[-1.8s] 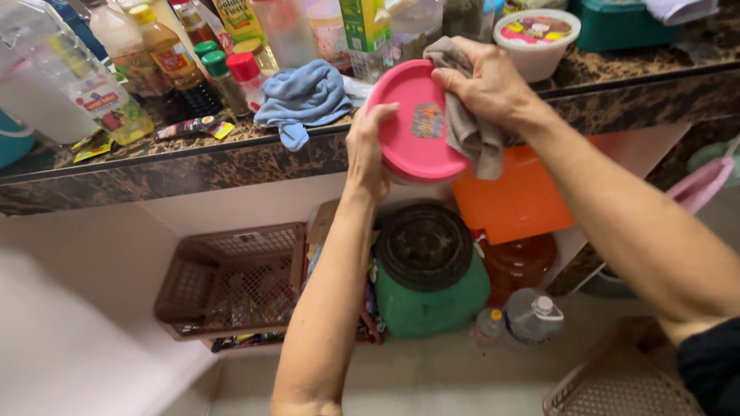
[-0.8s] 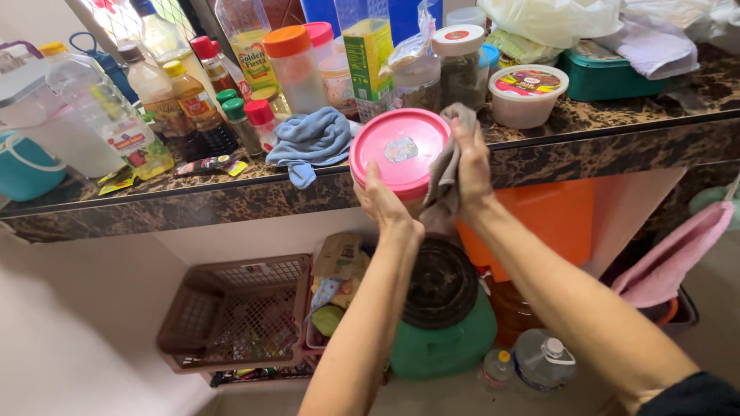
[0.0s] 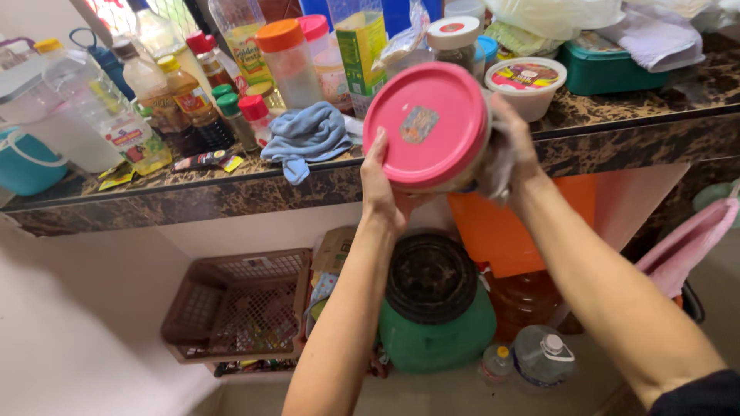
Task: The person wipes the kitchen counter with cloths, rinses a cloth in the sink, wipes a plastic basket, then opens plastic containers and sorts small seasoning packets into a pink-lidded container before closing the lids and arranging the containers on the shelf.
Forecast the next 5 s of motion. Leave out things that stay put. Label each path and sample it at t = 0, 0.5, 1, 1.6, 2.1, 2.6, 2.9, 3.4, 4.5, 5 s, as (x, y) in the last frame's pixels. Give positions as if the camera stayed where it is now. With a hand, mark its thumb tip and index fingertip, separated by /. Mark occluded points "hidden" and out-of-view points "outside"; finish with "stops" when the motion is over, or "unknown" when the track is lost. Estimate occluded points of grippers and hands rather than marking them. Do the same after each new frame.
round translucent plastic container: (427, 156) (369, 128) (306, 122) (311, 122) (300, 133) (306, 143) (297, 158) (307, 172) (348, 197) (340, 209)
round pink lid with sticker: (424, 124) (355, 91) (296, 89) (305, 85) (301, 90) (305, 106) (290, 122) (297, 140) (357, 130) (325, 152)
grey-brown cloth: (495, 156) (452, 168) (404, 133) (347, 104) stops
left hand: (379, 134)/(409, 129) (311, 109)/(336, 97) (255, 88)/(284, 82) (263, 79)/(279, 85) (248, 127)/(289, 99) (250, 143)/(274, 116) (241, 149)/(279, 124) (256, 161)/(288, 137) (293, 199)/(320, 178) (281, 210)/(309, 189)
right hand: (497, 96)/(464, 95) (445, 111)/(425, 130) (390, 83)/(387, 102) (322, 66)/(337, 49) (296, 94)/(309, 68) (282, 131)/(273, 65) (301, 162)/(242, 94) (327, 188)/(250, 145) (359, 111)/(341, 105) (313, 138)/(306, 122)

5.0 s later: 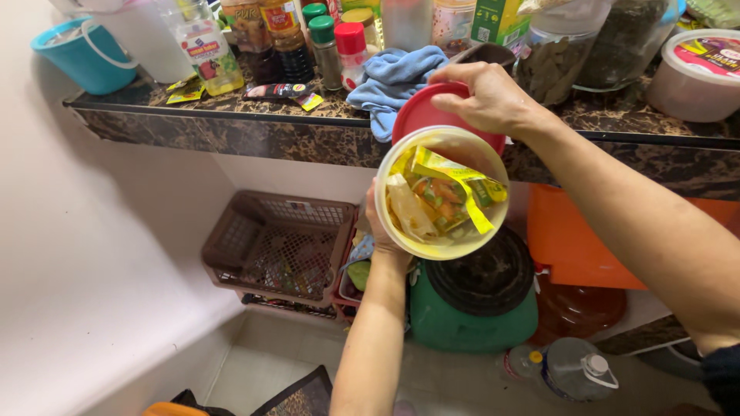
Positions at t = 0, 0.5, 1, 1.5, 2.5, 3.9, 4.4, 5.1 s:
round translucent plastic container: (441, 193) (408, 175) (348, 227) (270, 228) (235, 210) (248, 167) (252, 168) (240, 169)
round pink lid with sticker: (445, 121) (394, 106) (320, 173) (240, 173) (219, 163) (234, 121) (236, 124) (211, 123)
long black sachet: (276, 91) (276, 91) (276, 91) (276, 91) (276, 91) (276, 91) (257, 94) (113, 80)
small yellow seasoning packet: (309, 101) (309, 101) (309, 101) (309, 101) (309, 101) hidden hidden (236, 131)
large yellow-green seasoning pouch: (447, 193) (410, 181) (350, 228) (250, 222) (203, 209) (248, 168) (252, 169) (239, 169)
left hand: (373, 179)/(408, 161) (347, 178)/(378, 152) (295, 244)/(318, 211) (221, 239)/(243, 211) (194, 223)/(213, 197) (193, 180)/(228, 152) (197, 182)/(232, 152) (186, 184)/(222, 154)
right hand: (436, 101)/(431, 78) (414, 181)/(410, 144) (357, 194)/(343, 185) (250, 185)/(245, 179) (211, 229)/(224, 220) (315, 99)/(309, 82) (307, 95)/(303, 90) (242, 135)/(237, 123)

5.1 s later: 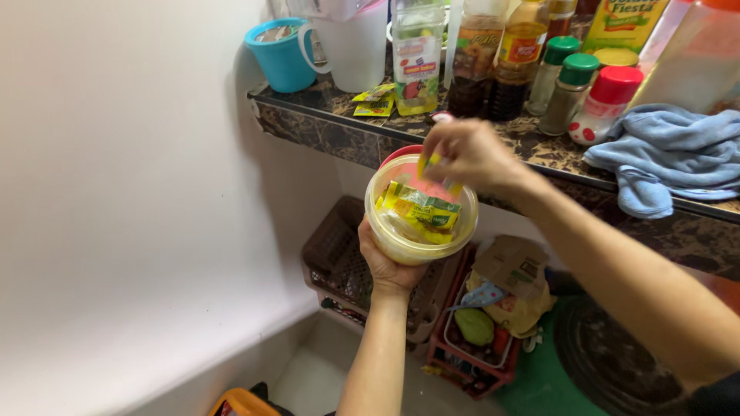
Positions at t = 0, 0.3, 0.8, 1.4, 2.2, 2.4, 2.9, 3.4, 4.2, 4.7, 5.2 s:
round translucent plastic container: (421, 209) (406, 212) (404, 217) (375, 202) (424, 221) (451, 228) (457, 227) (466, 227) (427, 224) (390, 218) (305, 212)
round pink lid with sticker: (406, 155) (394, 155) (410, 158) (376, 145) (456, 164) (491, 171) (494, 170) (507, 171) (441, 166) (393, 161) (301, 158)
light blue cloth: (671, 150) (671, 150) (671, 150) (671, 150) (671, 150) (628, 156) (698, 88) (581, 163) (629, 163) stops
long black sachet: (445, 119) (445, 119) (453, 125) (482, 108) (482, 108) (482, 108) (482, 108) (482, 108) (463, 128) (485, 129) (485, 129)
small yellow seasoning packet: (437, 171) (399, 203) hidden hidden hidden hidden hidden hidden hidden hidden hidden
yellow seasoning packet: (375, 94) (375, 94) (375, 94) (375, 94) (375, 94) (375, 94) (375, 94) (375, 94) (375, 94) (375, 94) (341, 91)
large yellow-green seasoning pouch: (420, 209) (411, 217) (406, 219) (375, 202) (428, 219) (457, 227) (458, 226) (469, 228) (428, 224) (390, 216) (305, 210)
left hand: (366, 214)/(401, 187) (353, 219)/(388, 190) (352, 217)/(384, 189) (322, 207)/(355, 179) (380, 202)/(410, 190) (410, 204)/(441, 194) (407, 206)/(442, 195) (425, 206)/(457, 194) (373, 218)/(411, 196) (336, 217)/(374, 191) (254, 217)/(289, 190)
right hand: (433, 174)/(431, 160) (403, 185)/(397, 176) (471, 151)/(465, 129) (418, 109)/(408, 104) (523, 124)/(535, 114) (592, 161)/(609, 119) outside (579, 183)/(593, 129) (487, 149)/(488, 129) (437, 125)/(433, 123) (366, 104)/(357, 89)

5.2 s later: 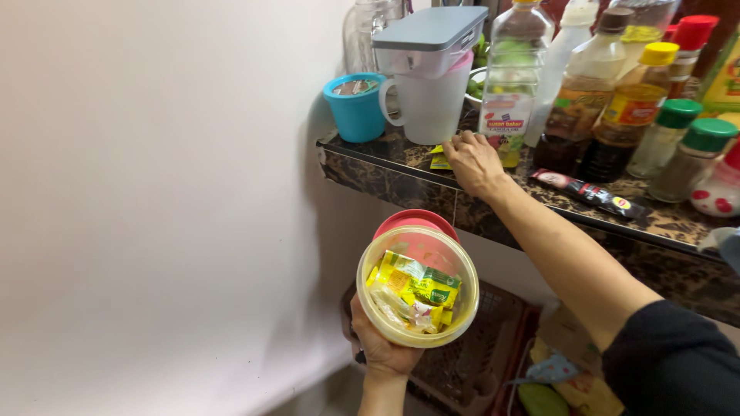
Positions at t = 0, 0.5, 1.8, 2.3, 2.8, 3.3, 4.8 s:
round translucent plastic container: (416, 285) (416, 282) (428, 279) (424, 271) (420, 273) (440, 276) (471, 311)
round pink lid with sticker: (415, 222) (412, 227) (422, 215) (423, 219) (414, 222) (445, 219) (496, 285)
yellow seasoning packet: (442, 149) (439, 150) (412, 295) (405, 288) (405, 290) (424, 292) hidden
yellow Maggi seasoning packet: (442, 163) (442, 163) (442, 163) (435, 162) (443, 174) (415, 259) hidden
large yellow-green seasoning pouch: (416, 283) (415, 281) (442, 294) (427, 273) (422, 274) hidden hidden
left hand: (358, 287)/(395, 257) (362, 286)/(394, 257) (377, 276)/(403, 252) (374, 278)/(406, 249) (370, 279)/(402, 250) (389, 280)/(423, 250) (421, 296)/(460, 263)
right hand: (459, 163)/(450, 147) (453, 141)/(453, 142) (398, 272)/(395, 270) (437, 173)/(431, 167) (455, 178)/(447, 171) (422, 283)/(429, 271) (502, 352)/(478, 268)

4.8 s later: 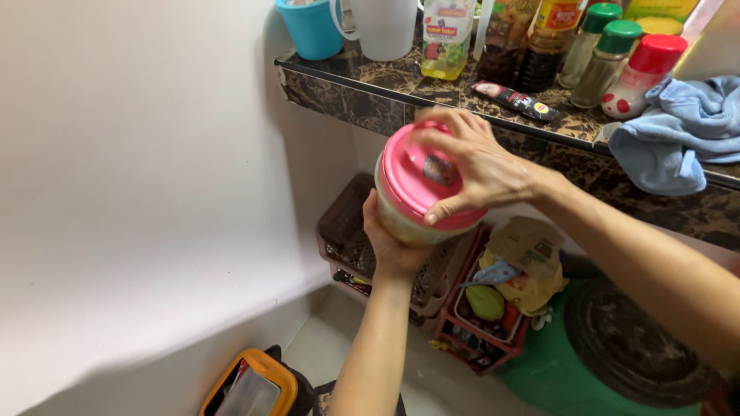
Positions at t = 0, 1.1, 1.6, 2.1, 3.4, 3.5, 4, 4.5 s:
round translucent plastic container: (419, 206) (404, 206) (446, 205) (583, 205) outside outside outside outside
round pink lid with sticker: (434, 174) (417, 176) (464, 171) (641, 164) outside outside outside outside
left hand: (371, 192)/(411, 165) (364, 179)/(403, 159) (423, 162)/(455, 143) (533, 171)/(601, 163) outside outside outside outside
right hand: (435, 230)/(419, 162) (435, 240)/(376, 137) (474, 236)/(428, 132) (593, 233)/(616, 97) outside outside outside outside

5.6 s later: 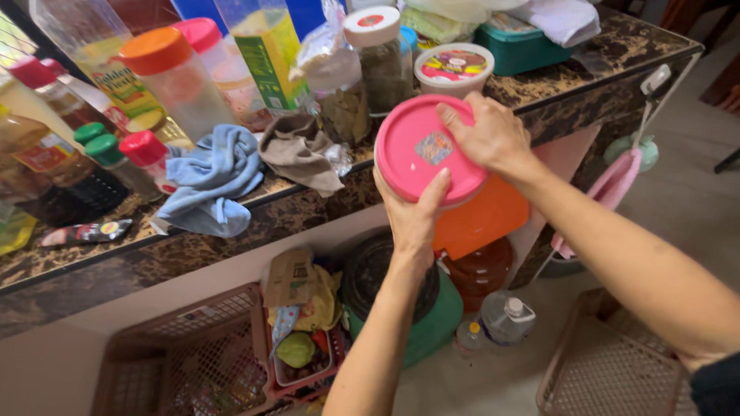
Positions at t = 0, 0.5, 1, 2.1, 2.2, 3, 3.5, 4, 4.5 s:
round translucent plastic container: (429, 165) (432, 188) (428, 198) (422, 185) (426, 188) (426, 207) (434, 170) (443, 144) (448, 140)
round pink lid with sticker: (432, 148) (449, 146) (440, 161) (435, 149) (444, 151) (432, 175) (445, 132) (446, 111) (447, 101)
left hand: (448, 173)/(389, 146) (358, 174)/(421, 148) (370, 175)/(433, 160) (358, 175)/(406, 148) (361, 177)/(409, 153) (369, 172)/(427, 156) (371, 157)/(423, 134) (406, 116)/(404, 118) (413, 106)/(413, 112)
right hand: (442, 108)/(469, 122) (459, 99)/(450, 122) (462, 236)/(407, 124) (444, 182)/(413, 102) (449, 102)/(428, 72) (462, 260)/(368, 138) (423, 162)/(386, 57) (473, 75)/(467, 70) (490, 54)/(513, 56)

